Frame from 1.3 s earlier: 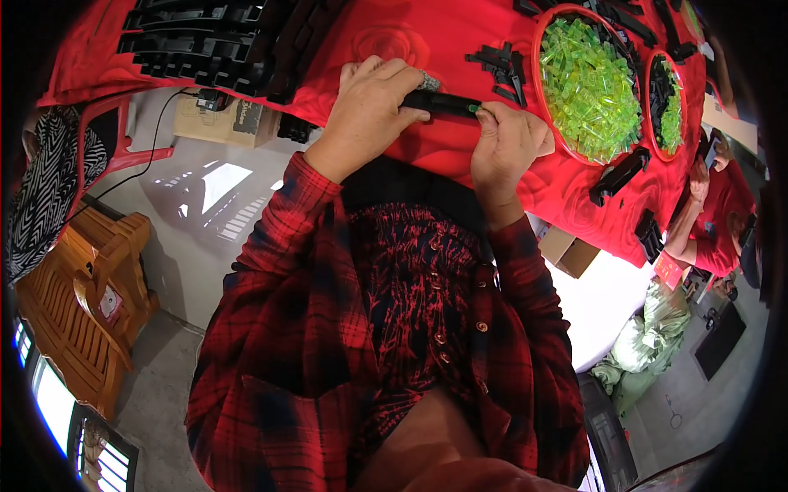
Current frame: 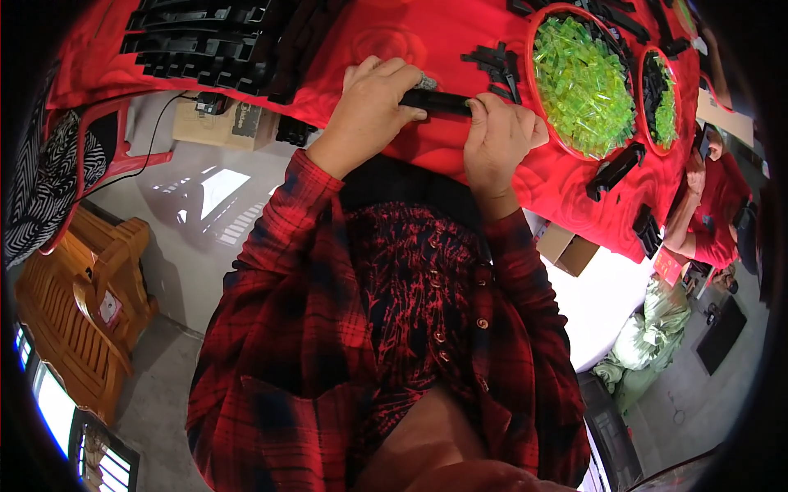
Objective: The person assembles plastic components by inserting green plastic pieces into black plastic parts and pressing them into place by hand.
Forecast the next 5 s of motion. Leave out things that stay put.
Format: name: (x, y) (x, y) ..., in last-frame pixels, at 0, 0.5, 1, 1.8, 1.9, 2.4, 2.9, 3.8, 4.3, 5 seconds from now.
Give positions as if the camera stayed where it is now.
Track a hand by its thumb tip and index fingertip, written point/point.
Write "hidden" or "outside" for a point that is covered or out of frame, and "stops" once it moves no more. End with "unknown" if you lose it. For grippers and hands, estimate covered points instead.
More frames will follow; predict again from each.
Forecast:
long black plastic part: (432, 102) (432, 101) (456, 121) (497, 183) (503, 205) (489, 189) (481, 177) (473, 169) (468, 172) (465, 175)
left hand: (419, 111)/(426, 85) (417, 114)/(422, 87) (413, 133)/(417, 100) (445, 192)/(449, 161) (458, 220)/(461, 200) (452, 201)/(467, 204) (458, 209)/(455, 200) (439, 204)/(433, 169) (437, 203)/(426, 165) (438, 201)/(420, 180)
right hand: (469, 102)/(479, 96) (475, 108)/(482, 100) (610, 101)/(614, 100) (542, 193)/(542, 171) (549, 197)/(545, 175) (480, 214)/(513, 194) (462, 204)/(495, 175) (453, 204)/(481, 181) stops

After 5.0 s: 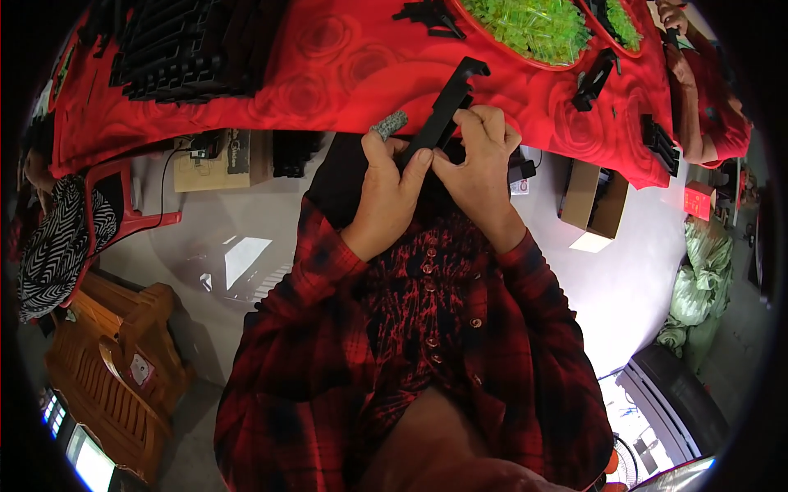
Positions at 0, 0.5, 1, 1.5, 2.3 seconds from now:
long black plastic part: (438, 118) (437, 118) (438, 121) (431, 122) (306, 171)
left hand: (421, 153)/(396, 139) (425, 150)/(396, 134) (427, 152)/(389, 139) (422, 164)/(406, 135) (312, 160)/(313, 167)
right hand: (434, 152)/(451, 115) (431, 150)/(449, 114) (430, 153)/(448, 117) (436, 156)/(442, 116) (470, 99)/(457, 86)

